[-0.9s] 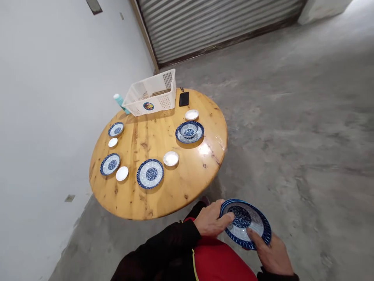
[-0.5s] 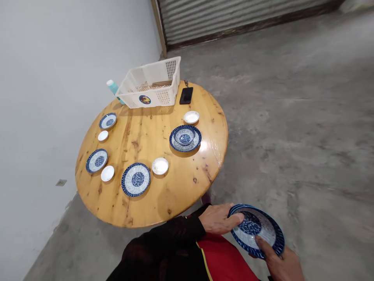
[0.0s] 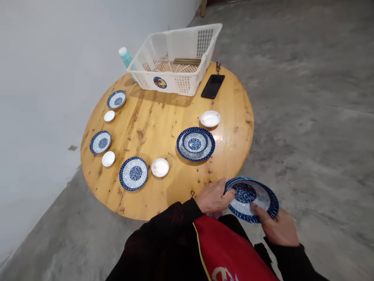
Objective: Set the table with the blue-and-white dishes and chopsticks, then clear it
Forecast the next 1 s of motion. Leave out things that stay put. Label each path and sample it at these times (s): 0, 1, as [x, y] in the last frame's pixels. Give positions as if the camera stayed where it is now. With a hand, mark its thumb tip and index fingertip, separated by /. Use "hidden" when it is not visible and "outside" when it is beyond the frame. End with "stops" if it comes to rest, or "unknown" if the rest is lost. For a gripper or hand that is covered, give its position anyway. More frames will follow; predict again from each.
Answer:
stack of blue-and-white bowls: [251, 199] [201, 145]
left hand: [235, 191]/[235, 187] [189, 148]/[189, 151]
right hand: [254, 201]/[252, 194] [207, 141]/[208, 142]

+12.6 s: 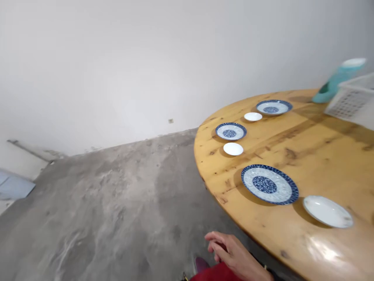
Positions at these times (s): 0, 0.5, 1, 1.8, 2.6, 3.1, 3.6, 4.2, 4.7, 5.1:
blue-and-white plate: [273, 108] [273, 108] [273, 108] [273, 108] [273, 108] [273, 108] [279, 105] [250, 109] [224, 128] [231, 133]
right hand: [211, 247]/[204, 246] [183, 190]/[178, 191] [170, 151]/[167, 153] [177, 128]/[176, 129] [205, 112]/[205, 116] [213, 105]/[213, 112] [218, 104]/[217, 111] [225, 107]/[226, 114] [216, 124]/[213, 126] [222, 132]/[222, 136]

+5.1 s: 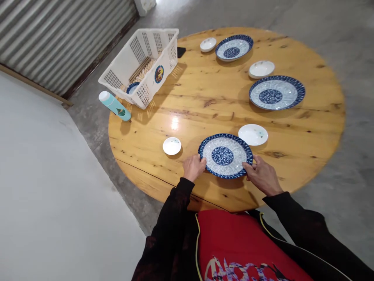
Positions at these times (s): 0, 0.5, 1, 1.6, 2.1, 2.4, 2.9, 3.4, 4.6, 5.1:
blue-and-white plate: [225, 155] [221, 155] [218, 153] [218, 171] [228, 192] [244, 193] [281, 205] outside [343, 83] [296, 83]
left hand: [204, 159]/[202, 165] [201, 157]/[198, 163] [199, 150]/[197, 153] [199, 164]/[198, 162] unknown
right hand: [243, 163]/[245, 161] [238, 162]/[243, 156] [233, 156]/[235, 158] [236, 170]/[231, 171] [246, 184]/[236, 182] [268, 190]/[249, 183] [314, 211]/[293, 204] outside [368, 73]/[359, 82] [311, 73]/[315, 75]

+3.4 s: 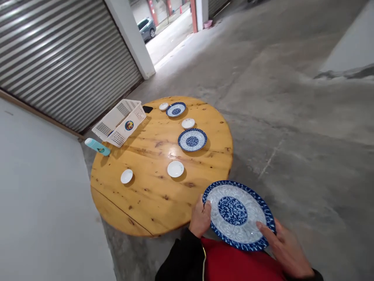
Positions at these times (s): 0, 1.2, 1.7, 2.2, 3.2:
blue-and-white plate: [237, 214] [216, 143] [203, 138] [200, 141] [198, 144]
left hand: [208, 200]/[212, 200] [200, 153]/[202, 156] [190, 148]/[194, 150] [188, 149]/[189, 152] [187, 150]/[185, 152]
right hand: [256, 220]/[252, 219] [227, 138]/[230, 142] [211, 133]/[216, 134] [208, 136]/[208, 134] [202, 137]/[205, 139]

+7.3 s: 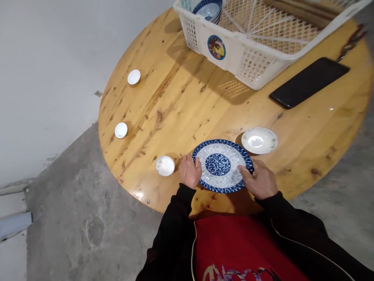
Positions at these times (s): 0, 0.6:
right hand: [240, 166]/[240, 166] [240, 164]/[243, 156]

